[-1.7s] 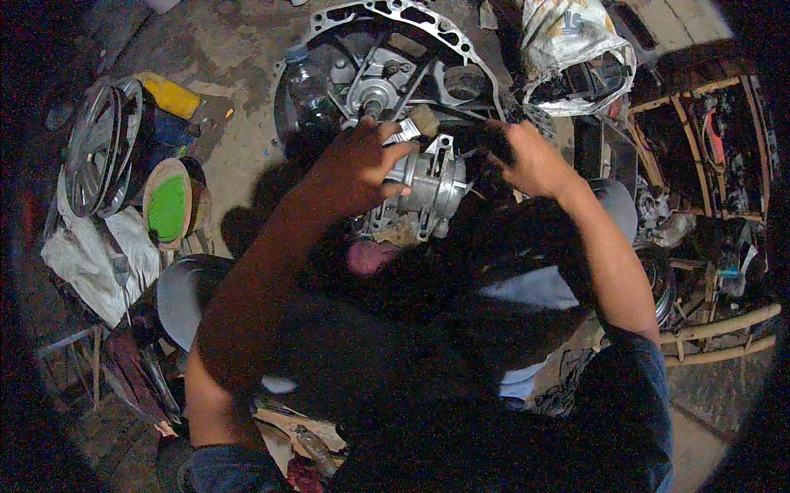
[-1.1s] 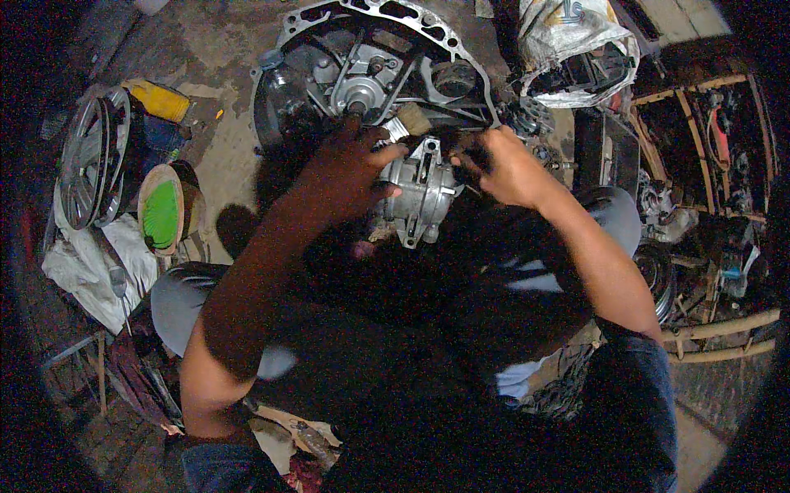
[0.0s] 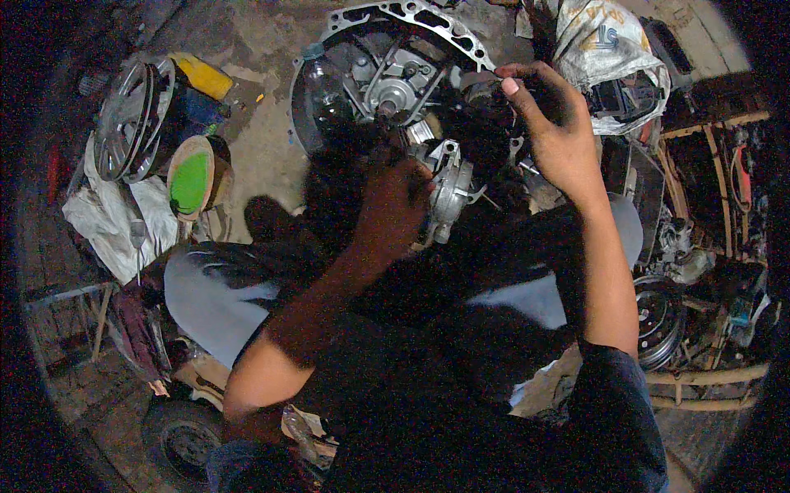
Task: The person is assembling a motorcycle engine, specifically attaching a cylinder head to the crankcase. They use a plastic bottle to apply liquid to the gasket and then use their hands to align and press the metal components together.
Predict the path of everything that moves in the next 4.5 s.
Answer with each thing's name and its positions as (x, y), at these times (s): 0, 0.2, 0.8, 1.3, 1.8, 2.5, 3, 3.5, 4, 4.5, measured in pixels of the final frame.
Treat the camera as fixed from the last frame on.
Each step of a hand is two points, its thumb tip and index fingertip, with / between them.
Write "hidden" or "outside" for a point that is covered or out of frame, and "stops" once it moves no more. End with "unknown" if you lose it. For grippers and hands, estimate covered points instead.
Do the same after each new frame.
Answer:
left hand: (429, 181)/(427, 176) (430, 178)/(427, 174) (435, 185)/(438, 180) (433, 191)/(432, 173) (435, 175)/(434, 170) (436, 180)/(437, 172) (428, 215)/(428, 197) (437, 188)/(435, 180) (437, 175)/(431, 172) (430, 178)/(426, 173)
right hand: (504, 84)/(505, 77) (513, 88)/(514, 82) (498, 93)/(503, 91) (496, 93)/(502, 89) (504, 94)/(507, 93) (494, 94)/(500, 89) (490, 95)/(494, 94) (490, 91)/(495, 91) (489, 89)/(495, 91) (486, 87)/(490, 87)

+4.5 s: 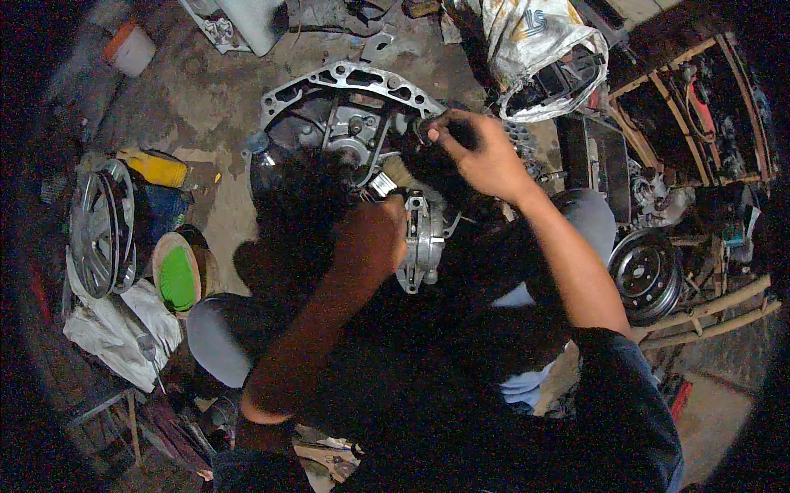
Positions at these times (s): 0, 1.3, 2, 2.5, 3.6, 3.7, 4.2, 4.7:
right hand: (434, 132)/(437, 128) (425, 141)/(428, 135) (423, 143)/(427, 135) (422, 143)/(429, 137) (423, 144)/(428, 137) (424, 143)/(428, 136) (429, 144)/(431, 137) (431, 144)/(435, 138)

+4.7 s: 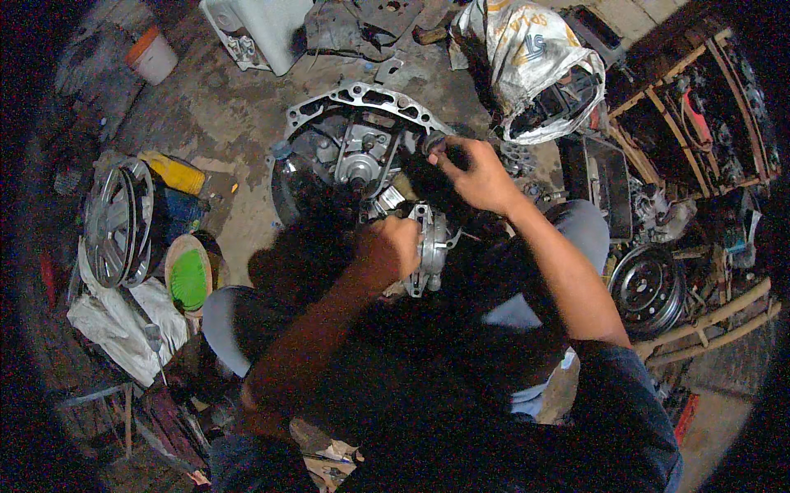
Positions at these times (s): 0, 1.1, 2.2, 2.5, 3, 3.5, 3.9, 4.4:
left hand: (411, 236)/(406, 232) (398, 233)/(392, 234) (426, 272)/(429, 255) (425, 280)/(425, 276) (423, 269)/(421, 268) (420, 237)/(414, 242) (417, 239)/(411, 244) (416, 244)/(413, 240)
right hand: (435, 157)/(438, 153) (438, 155)/(442, 149) (446, 148)/(457, 138) (449, 142)/(459, 134) (451, 144)/(457, 139) (435, 148)/(442, 143) stops

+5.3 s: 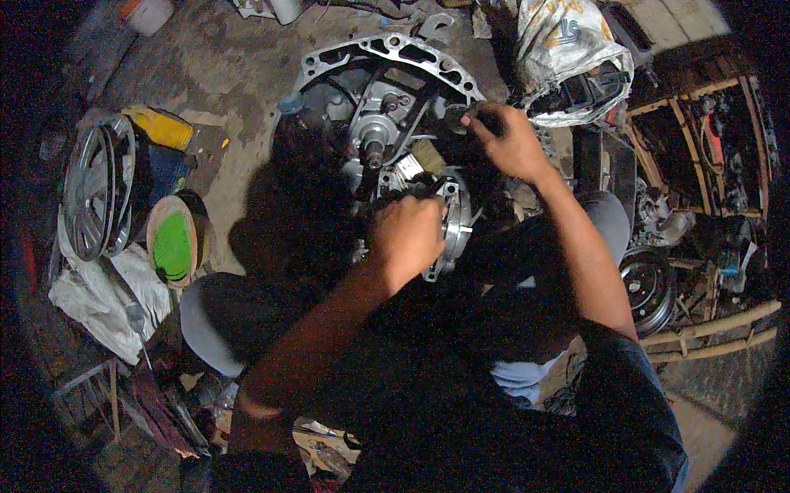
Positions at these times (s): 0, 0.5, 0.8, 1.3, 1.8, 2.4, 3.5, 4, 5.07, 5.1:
clear plastic bottle with blue cap: (300, 138) (300, 138) (300, 138) (300, 138) (300, 138) (310, 128) (428, 310) (428, 318) (294, 161) (294, 151)
small round metal disc: (457, 117) (457, 118) (456, 118) (463, 123) (470, 201) (513, 137) (545, 144) (545, 145) hidden hidden
left hand: (434, 219)/(432, 213) (435, 225)/(430, 218) (437, 220)/(428, 213) (427, 180)/(432, 175) (445, 202)/(464, 187) (345, 125)/(288, 113) (451, 269)/(442, 278) (446, 272)/(439, 282) (340, 157)/(289, 122) (339, 153)/(288, 120)
right hand: (467, 123)/(471, 118) (467, 123)/(471, 115) (467, 122)/(471, 117) (474, 134)/(480, 127) (469, 206)/(465, 199) (513, 155)/(508, 163) (543, 164)/(537, 167) (541, 166)/(536, 169) (489, 162)/(492, 160) (484, 160)/(489, 157)

